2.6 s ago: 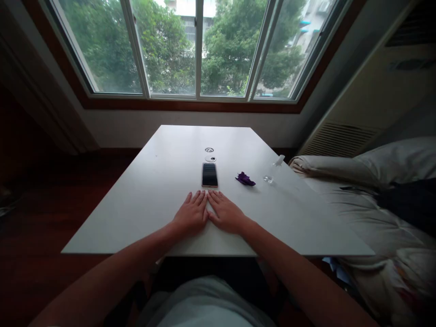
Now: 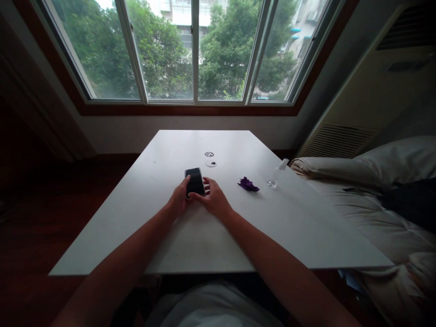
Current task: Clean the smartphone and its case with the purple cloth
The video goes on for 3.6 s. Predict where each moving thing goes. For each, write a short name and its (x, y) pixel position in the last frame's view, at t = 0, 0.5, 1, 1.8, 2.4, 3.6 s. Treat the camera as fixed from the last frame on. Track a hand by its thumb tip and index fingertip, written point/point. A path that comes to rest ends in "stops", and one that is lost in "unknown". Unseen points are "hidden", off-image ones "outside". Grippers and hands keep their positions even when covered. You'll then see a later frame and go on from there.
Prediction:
black-screened smartphone: (195, 183) (202, 190) (206, 183) (202, 186) (200, 187) (201, 190)
beige phone case: (195, 183) (202, 190) (206, 184) (203, 187) (201, 189) (203, 192)
right hand: (193, 194)/(203, 178) (221, 170)/(218, 181) (221, 172)/(218, 186) (218, 176)/(216, 192) stops

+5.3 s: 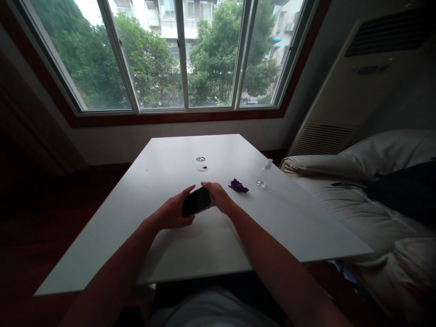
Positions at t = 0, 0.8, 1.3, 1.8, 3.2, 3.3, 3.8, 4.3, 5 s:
black-screened smartphone: (198, 202) (194, 198) (194, 197) (186, 190) (182, 197) (182, 196) (183, 196) (183, 192) (184, 188)
beige phone case: (198, 203) (195, 199) (195, 198) (188, 189) (183, 197) (183, 196) (183, 196) (184, 192) (184, 188)
left hand: (191, 217)/(195, 185) (192, 215)/(192, 185) (196, 213)/(193, 185) (193, 200)/(190, 182) (180, 194)/(184, 183) (180, 193)/(184, 183) (180, 193)/(183, 183) (182, 193)/(183, 181) (184, 197)/(180, 181)

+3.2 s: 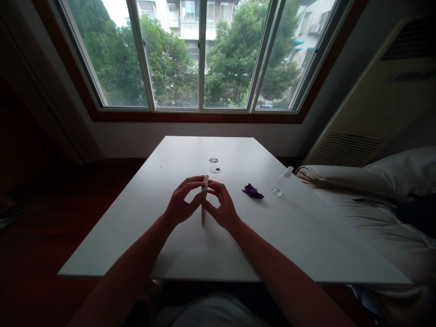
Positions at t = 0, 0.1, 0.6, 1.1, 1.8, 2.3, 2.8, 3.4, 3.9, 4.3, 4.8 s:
black-screened smartphone: (204, 198) (203, 198) (204, 198) (204, 194) (204, 189) (200, 187) stops
beige phone case: (204, 198) (204, 198) (205, 198) (205, 194) (205, 189) (201, 187) (199, 187) (196, 186) (197, 188) (199, 185) (200, 185)
left hand: (202, 195)/(207, 185) (202, 194)/(207, 184) (202, 194)/(206, 185) (203, 194)/(205, 182) (204, 199)/(201, 182) (200, 194)/(196, 179) (196, 189)/(192, 176) (191, 187)/(188, 177) (195, 188)/(190, 174) unknown
right hand: (202, 202)/(208, 185) (202, 202)/(208, 185) (202, 201)/(206, 186) (204, 199)/(205, 184) (202, 202)/(203, 185) (201, 200)/(200, 186) (202, 198)/(199, 190) stops

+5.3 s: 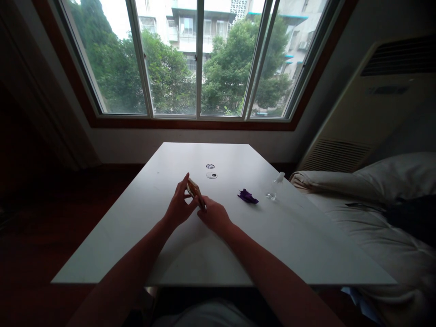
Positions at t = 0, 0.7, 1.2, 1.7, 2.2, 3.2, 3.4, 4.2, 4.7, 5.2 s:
black-screened smartphone: (194, 194) (193, 193) (190, 194) (190, 198) (184, 202) (209, 186) (222, 189) (217, 196) stops
beige phone case: (197, 193) (196, 193) (200, 192) (209, 187) (203, 197) stops
left hand: (196, 199)/(188, 175) (195, 198)/(183, 175) (192, 197)/(180, 176) (189, 194)/(177, 177) (181, 182)/(175, 177) (195, 192)/(190, 185) (205, 212)/(202, 202) (201, 214)/(201, 207) stops
right hand: (202, 211)/(198, 199) (204, 211)/(202, 206) (207, 204)/(207, 203) (212, 199)/(213, 191) (209, 203)/(209, 193) (219, 189)/(216, 193) (229, 189)/(225, 194) (223, 198)/(224, 202) (223, 198)/(225, 203) (224, 196)/(226, 197)

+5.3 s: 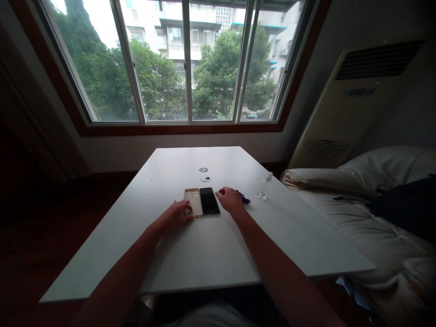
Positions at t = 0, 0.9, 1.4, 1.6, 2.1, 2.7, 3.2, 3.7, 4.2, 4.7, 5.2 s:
purple cloth: (243, 197) (238, 197) (235, 197) (237, 193) (224, 205) (210, 214) (209, 218) (212, 216) (207, 214) (214, 200) (199, 201)
left hand: (193, 217)/(192, 211) (194, 215)/(194, 211) (196, 217)/(196, 212) (196, 216)/(196, 211) (206, 216)/(207, 203) (207, 207)/(203, 193) (214, 213)/(205, 196) (212, 212)/(205, 196) (207, 209)/(203, 193) (210, 206)/(210, 206) (199, 198)/(200, 197)
right hand: (217, 192)/(220, 193) (239, 194)/(241, 191) (239, 196)/(238, 192) (241, 190)/(243, 188) (229, 204)/(227, 194) (217, 210)/(216, 199) (218, 208)/(217, 208) (223, 200)/(221, 202) (215, 213)/(214, 209) (221, 205)/(220, 203) (257, 176)/(272, 172)

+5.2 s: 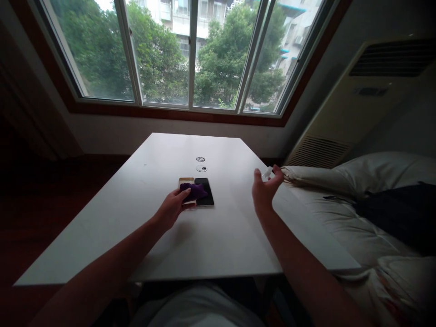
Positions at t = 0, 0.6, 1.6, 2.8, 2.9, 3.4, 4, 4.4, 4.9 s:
purple cloth: (193, 192) (181, 184) (189, 189) (204, 218) (202, 217) (195, 200) (203, 208) (192, 195) (194, 196)
clear spray bottle: (265, 179) (262, 180) (204, 200) (223, 193) (224, 192) (220, 205) (222, 201) (220, 200) (218, 207)
left hand: (192, 190)/(194, 188) (180, 183)/(180, 181) (195, 194)/(193, 190) (203, 223)/(204, 217) (203, 223)/(202, 217) (202, 210)/(198, 205) (204, 209)/(205, 209) (192, 190)/(192, 190) (190, 190)/(196, 190)
right hand: (256, 170)/(272, 167) (258, 181)/(268, 180) (203, 215)/(205, 196) (225, 189)/(226, 184) (225, 190)/(226, 184) (218, 199)/(218, 193) (220, 196)/(219, 191) (220, 196)/(224, 178) (215, 203)/(214, 184)

